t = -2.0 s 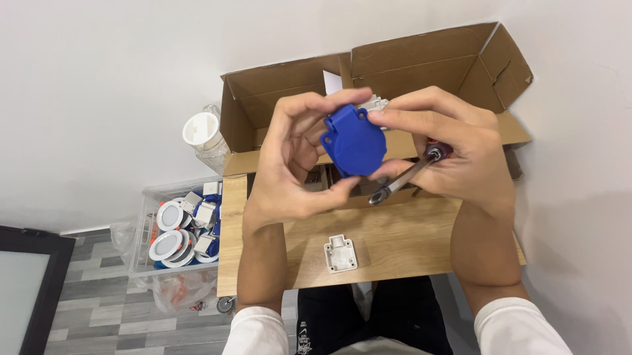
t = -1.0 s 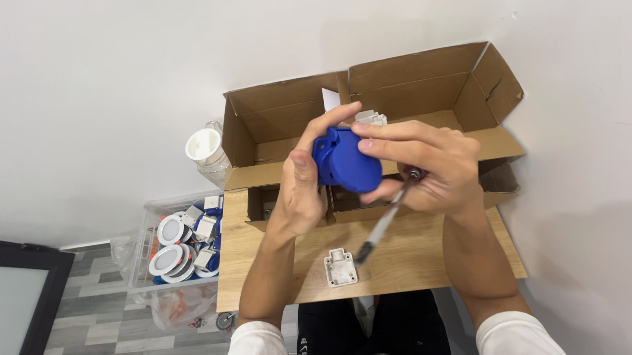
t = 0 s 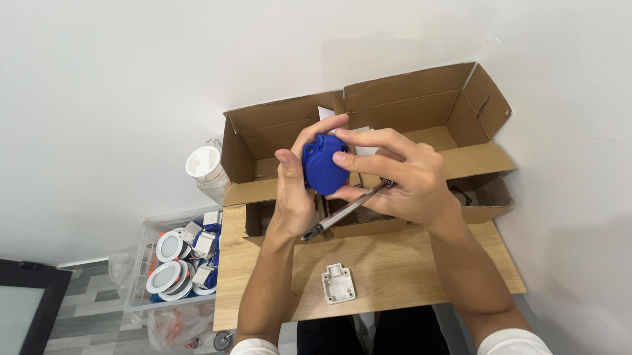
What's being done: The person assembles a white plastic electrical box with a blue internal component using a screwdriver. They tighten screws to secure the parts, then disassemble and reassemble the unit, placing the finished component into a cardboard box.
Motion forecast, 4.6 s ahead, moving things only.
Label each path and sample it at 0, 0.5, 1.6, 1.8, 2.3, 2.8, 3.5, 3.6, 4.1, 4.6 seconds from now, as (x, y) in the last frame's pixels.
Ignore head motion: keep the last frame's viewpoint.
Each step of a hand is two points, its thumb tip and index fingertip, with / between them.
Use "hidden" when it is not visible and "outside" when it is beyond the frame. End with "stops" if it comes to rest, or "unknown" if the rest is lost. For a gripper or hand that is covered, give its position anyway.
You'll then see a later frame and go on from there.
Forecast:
blue socket with hinged lid: (325, 165) (341, 170) (321, 160) (326, 168) (334, 165) (331, 167) (333, 165) (331, 167) (328, 170) (329, 172)
orange-handled screwdriver: (380, 187) (422, 147) (403, 183) (398, 176) (403, 180) (410, 195) (407, 184) (403, 185) (402, 183) (399, 188)
left hand: (273, 152)/(343, 118) (289, 155)/(365, 133) (330, 177)/(320, 112) (351, 188)/(317, 124) (365, 203)/(321, 129) (347, 190)/(321, 138) (358, 202)/(318, 134) (350, 197)/(313, 132) (336, 186)/(320, 158) (342, 187)/(333, 147)
right hand: (327, 187)/(334, 159) (392, 139)/(378, 154) (347, 182)/(351, 147) (357, 163)/(354, 137) (360, 163)/(362, 148) (365, 173)/(364, 143) (363, 175)/(365, 153) (363, 175)/(359, 157) (358, 176)/(356, 137) (356, 164)/(354, 164)

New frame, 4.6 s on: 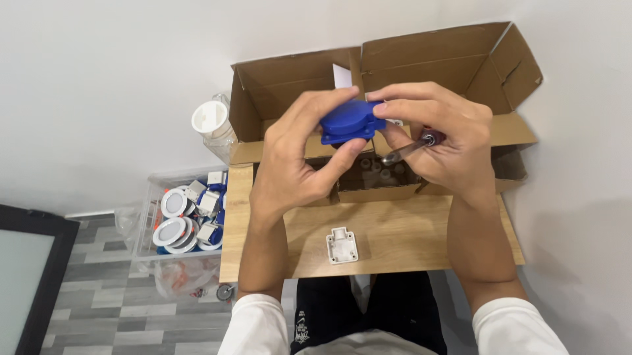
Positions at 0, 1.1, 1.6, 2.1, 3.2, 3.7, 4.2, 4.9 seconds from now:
blue socket with hinged lid: (351, 121) (311, 126) stops
orange-handled screwdriver: (423, 142) (342, 238) (379, 177) (428, 167) (430, 162) (427, 165) (433, 161) (428, 147)
empty white plastic housing: (342, 247) (339, 252) (331, 162) (360, 126) (365, 122) (367, 129) (375, 110) (355, 112)
left hand: (362, 138)/(357, 93) (313, 102)/(307, 97) (311, 96)/(312, 74) (350, 150)/(350, 91) (357, 141)/(344, 90) (367, 157)/(342, 111) (360, 189)/(329, 79) (348, 148)/(316, 101)
right hand: (378, 116)/(377, 114) (358, 255)/(348, 246) (346, 193)/(332, 151) (381, 146)/(393, 117) (361, 162)/(395, 85) (359, 183)/(386, 87) (371, 152)/(397, 89) (365, 168)/(392, 63)

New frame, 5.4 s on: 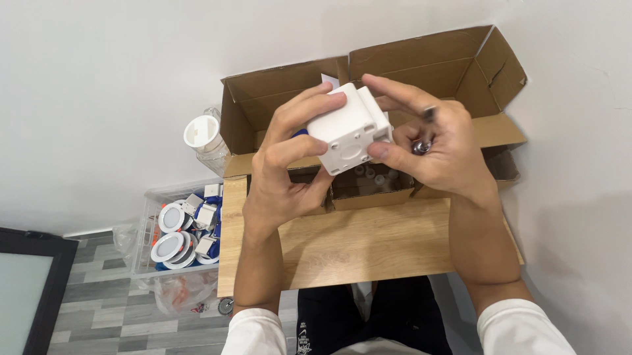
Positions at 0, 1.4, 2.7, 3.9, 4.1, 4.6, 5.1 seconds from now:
orange-handled screwdriver: (424, 141) (434, 91) (383, 239) (355, 252) (358, 249) (380, 238) (386, 230)
empty white plastic housing: (350, 128) (422, 97) (420, 124) stops
white electrical box with blue socket: hidden hidden (174, 209) (216, 221) (199, 229) (267, 245) (337, 242)
small white threaded cap: hidden hidden hidden hidden hidden (278, 239) (347, 238)
left hand: (343, 156)/(321, 147) (345, 130)/(314, 90) (273, 291)/(268, 281) (231, 219)/(208, 210) (211, 230)/(199, 218) (286, 255)/(260, 222) (359, 258)/(329, 227)
right hand: (370, 145)/(371, 81) (414, 105)/(432, 101) (388, 227)/(383, 225) (380, 239)/(378, 237) (380, 235)/(378, 234) (392, 231)/(393, 228) (351, 259)/(354, 225)

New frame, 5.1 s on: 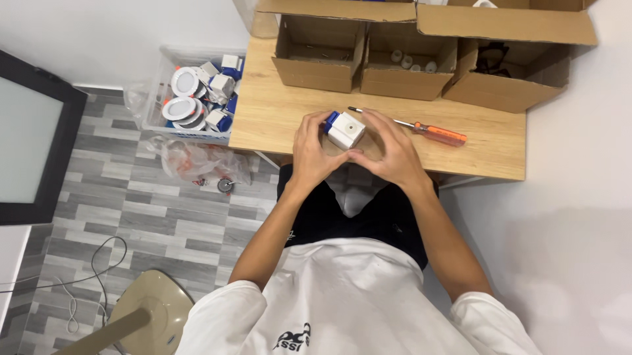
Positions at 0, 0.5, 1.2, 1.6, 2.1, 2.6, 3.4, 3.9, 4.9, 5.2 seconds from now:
small white threaded cap: (351, 128) (349, 138) (344, 144) (344, 145) (344, 143) (344, 145) (344, 147) (344, 147) (339, 120) (353, 84)
left hand: (358, 153)/(332, 112) (352, 145)/(360, 129) (354, 145)/(350, 134) (350, 145)/(355, 131) (362, 155)/(348, 124) (351, 152)/(342, 140) (351, 152)/(343, 138) (348, 152)/(353, 137) (345, 119)/(355, 109) (369, 88)/(360, 78)
right hand: (350, 152)/(363, 114) (349, 159)/(357, 122) (344, 164)/(351, 127) (345, 164)/(351, 126) (349, 166)/(354, 130) (347, 163)/(352, 127) stops

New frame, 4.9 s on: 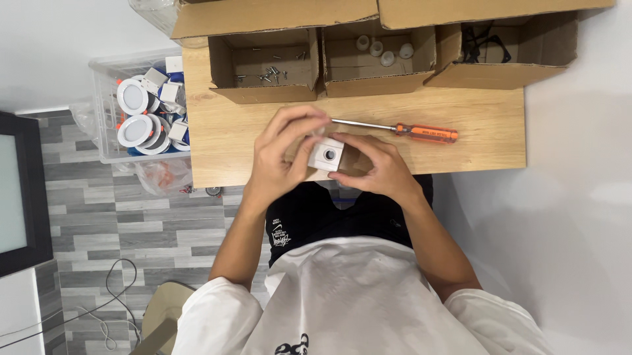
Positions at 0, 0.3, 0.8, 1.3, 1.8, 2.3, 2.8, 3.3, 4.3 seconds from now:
orange-handled screwdriver: (393, 128) (393, 128) (393, 128) (396, 129) (435, 143) (429, 158) stops
white electrical box with blue socket: (324, 154) (323, 155) (328, 153) (314, 146) (315, 146) (328, 139) stops
small white threaded cap: (320, 129) (331, 89) (348, 47) stops
left hand: (321, 132)/(329, 122) (343, 96)/(331, 88) (350, 129)/(355, 120) (302, 175)/(339, 143) (322, 169)/(318, 128) (345, 157)/(323, 125) stops
right hand: (332, 174)/(334, 136) (331, 175)/(333, 136) (356, 174)/(364, 134) (419, 141)/(425, 127) (482, 155)/(485, 145) (476, 161)/(480, 154) (470, 157)/(462, 155) (451, 173)/(458, 165) (464, 158)/(464, 153)

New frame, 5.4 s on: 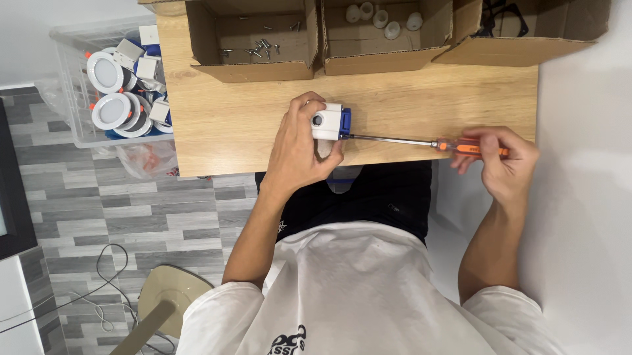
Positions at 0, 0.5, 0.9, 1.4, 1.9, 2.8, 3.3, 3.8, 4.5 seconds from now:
orange-handled screwdriver: (432, 144) (433, 144) (435, 148) (434, 147) (433, 145) (437, 144) (439, 146) (448, 149) (453, 141)
left hand: (340, 142)/(323, 107) (341, 142)/(323, 106) (340, 143)/(322, 107) (339, 143)/(321, 106) (340, 141)/(320, 106) (342, 142)/(321, 108) (346, 139)/(322, 107) (345, 142)/(345, 141) (336, 129)/(320, 92)
right hand: (485, 134)/(467, 137) (469, 155)/(477, 136) (472, 158)/(483, 145) (472, 148)/(476, 141) (485, 134)/(471, 139) (470, 155)/(482, 148) (481, 152)/(480, 143) (495, 160)/(498, 152) (496, 161)/(506, 145)

